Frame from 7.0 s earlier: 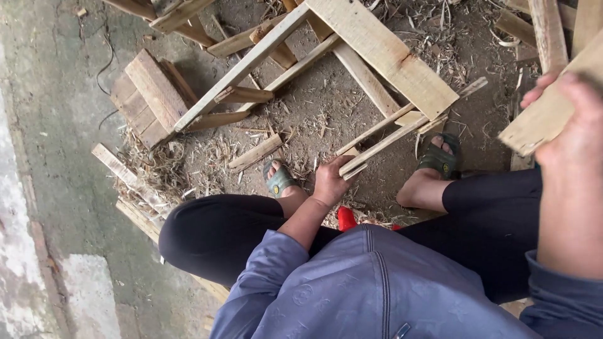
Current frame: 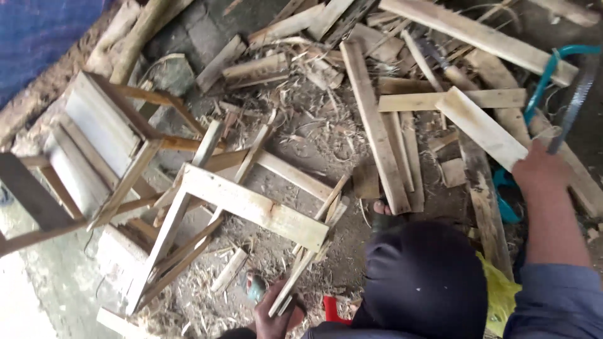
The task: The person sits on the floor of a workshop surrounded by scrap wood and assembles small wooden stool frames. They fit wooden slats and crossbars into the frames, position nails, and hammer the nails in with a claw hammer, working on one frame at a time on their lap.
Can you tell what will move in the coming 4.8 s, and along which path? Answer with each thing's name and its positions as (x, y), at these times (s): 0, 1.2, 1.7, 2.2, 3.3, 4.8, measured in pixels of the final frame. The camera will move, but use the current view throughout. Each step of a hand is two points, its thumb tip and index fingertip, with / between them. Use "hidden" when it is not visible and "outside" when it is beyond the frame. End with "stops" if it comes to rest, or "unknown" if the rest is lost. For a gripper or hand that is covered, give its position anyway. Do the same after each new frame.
wooden stool frame: (240, 221) hidden (247, 211) (250, 216) (228, 244) (211, 235)
short whitish board: (482, 127) hidden (458, 121) stops
pale wooden slat: (452, 100) (454, 110) (490, 128) (468, 210) (329, 236) hidden
right hand: (524, 162)/(530, 148) (456, 114)/(463, 79) (506, 124)/(514, 102) (479, 224)/(486, 200) (332, 244)/(334, 241) (281, 236)/(284, 244)

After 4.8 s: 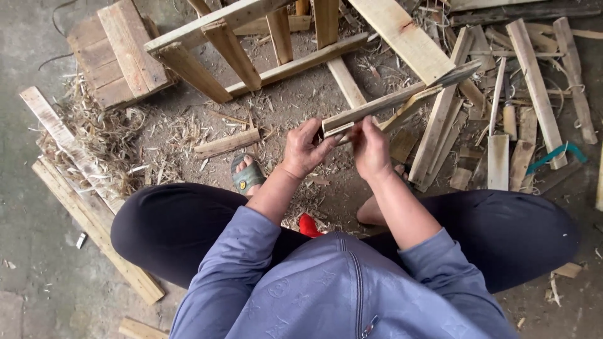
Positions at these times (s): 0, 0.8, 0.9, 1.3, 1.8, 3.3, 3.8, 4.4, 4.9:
wooden stool frame: (316, 57) (319, 74) (316, 75) (313, 80) (312, 82) (302, 66) (312, 54) (314, 51) (310, 62)
pale wooden slat: hidden (298, 146) (296, 140) (318, 123) (330, 130) hidden hidden hidden hidden
left hand: (340, 138)/(325, 132) (273, 111)/(294, 109) (274, 105)/(294, 102) (302, 87)/(314, 85) (319, 92)/(331, 93) (338, 153)/(333, 113) (342, 138)/(342, 120) stops
right hand: (370, 115)/(358, 126) (356, 115)/(348, 114) (355, 116)/(349, 114) (352, 125)/(343, 124) (352, 127)/(342, 129) (359, 132)/(354, 125) (362, 127)/(355, 119) (363, 127)/(352, 128) (371, 124)/(362, 120)

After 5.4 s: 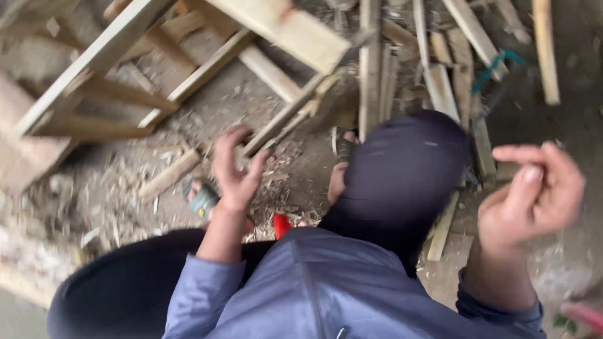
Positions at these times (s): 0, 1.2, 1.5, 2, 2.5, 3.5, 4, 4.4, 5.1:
wooden stool frame: (203, 66) (271, 50) (250, 47) (221, 55) (175, 75) (176, 90) (164, 73) (165, 85) (170, 89)
flat saw-marked wooden slat: hidden (441, 77) (438, 87) (479, 48) (183, 85) (175, 88) (166, 79) (169, 85) (164, 78)
left hand: (269, 152)/(249, 131) (283, 157)/(276, 134) (277, 158)/(267, 130) (281, 144)/(272, 127) (260, 155)/(250, 139) (259, 159)/(247, 148) (252, 157)/(240, 148) (260, 160)/(247, 152) (263, 160)/(251, 147)
right hand: (534, 166)/(553, 147) (428, 121)/(427, 115) (444, 119)/(440, 122) (497, 104)/(485, 134) (263, 116)/(280, 123) (263, 120)/(262, 117) (258, 108)/(265, 102) (228, 127)/(243, 103) (225, 127)/(222, 97)

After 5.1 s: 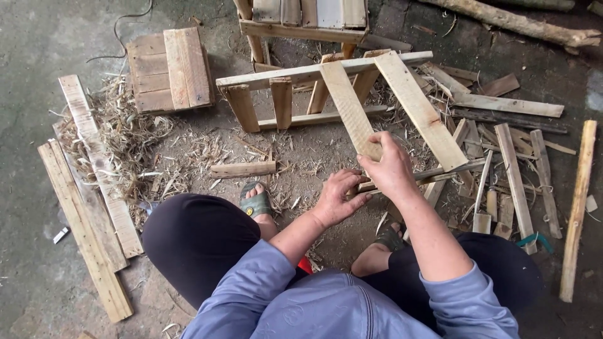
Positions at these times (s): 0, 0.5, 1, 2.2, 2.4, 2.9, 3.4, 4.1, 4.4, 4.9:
wooden stool frame: (344, 118) (344, 120) (338, 119) (339, 119) (338, 119) (339, 117) (357, 112) stops
flat saw-marked wooden slat: (351, 111) (351, 113) (349, 118) (349, 119) (348, 119) (351, 119) (356, 122) (354, 130) (353, 126) (359, 138)
left hand: (369, 196)/(366, 184) (368, 195)/(365, 182) (367, 192)/(360, 186) (367, 191)/(363, 181) (366, 191)/(364, 180) (363, 187)/(362, 176) (342, 114)/(340, 111) (355, 108)/(353, 111) stops
right hand: (360, 160)/(370, 143) (353, 159)/(362, 135) (361, 150)/(358, 131) (359, 148)/(363, 125) (359, 147)/(363, 124) (361, 148)/(364, 126) (364, 156)/(363, 133) (414, 161)/(418, 151) (370, 195)/(378, 174) (395, 186)/(395, 185)

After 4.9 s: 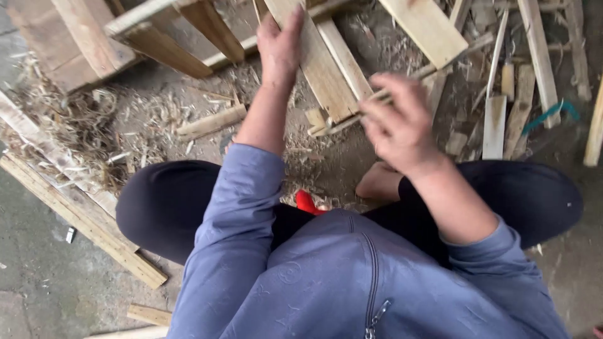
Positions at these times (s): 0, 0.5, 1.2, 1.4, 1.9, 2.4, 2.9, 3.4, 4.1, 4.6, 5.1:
flat saw-marked wooden slat: (314, 52) (290, 30) (291, 2) (293, 1) outside outside outside outside outside outside outside
yellow plastic bag: hidden hidden (419, 212) (427, 211) (443, 206) (435, 208) (413, 214) (412, 216) (428, 210) stops
left hand: (296, 13)/(294, 14) (294, 11)/(286, 25) outside outside outside outside outside outside outside outside outside
right hand: (365, 106)/(364, 106) (596, 201)/outside (427, 222)/(429, 218) (444, 216)/(442, 213) (462, 207)/(461, 204) (434, 210)/(440, 198) (403, 201)/(402, 202) (402, 204)/(402, 207) (427, 208)/(423, 203) (426, 201)/(423, 198) (432, 219)/(428, 206)

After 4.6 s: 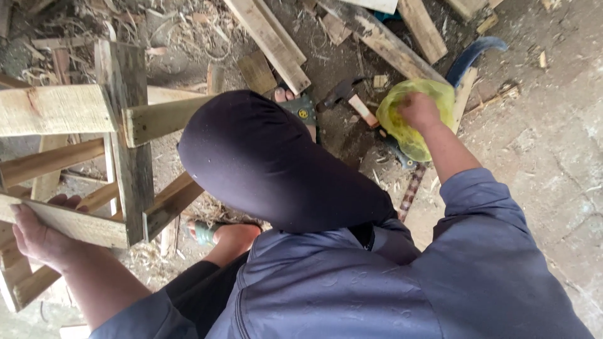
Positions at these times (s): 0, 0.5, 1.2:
flat saw-marked wooden slat: (58, 220) (63, 214) (73, 212)
yellow plastic bag: (415, 115) (415, 109) (412, 102)
left hand: (19, 215)/(26, 198) (13, 206)/(19, 191) (21, 200)/(28, 189)
right hand: (402, 111)/(399, 109) (429, 117)/(413, 108) (431, 107)/(430, 101)

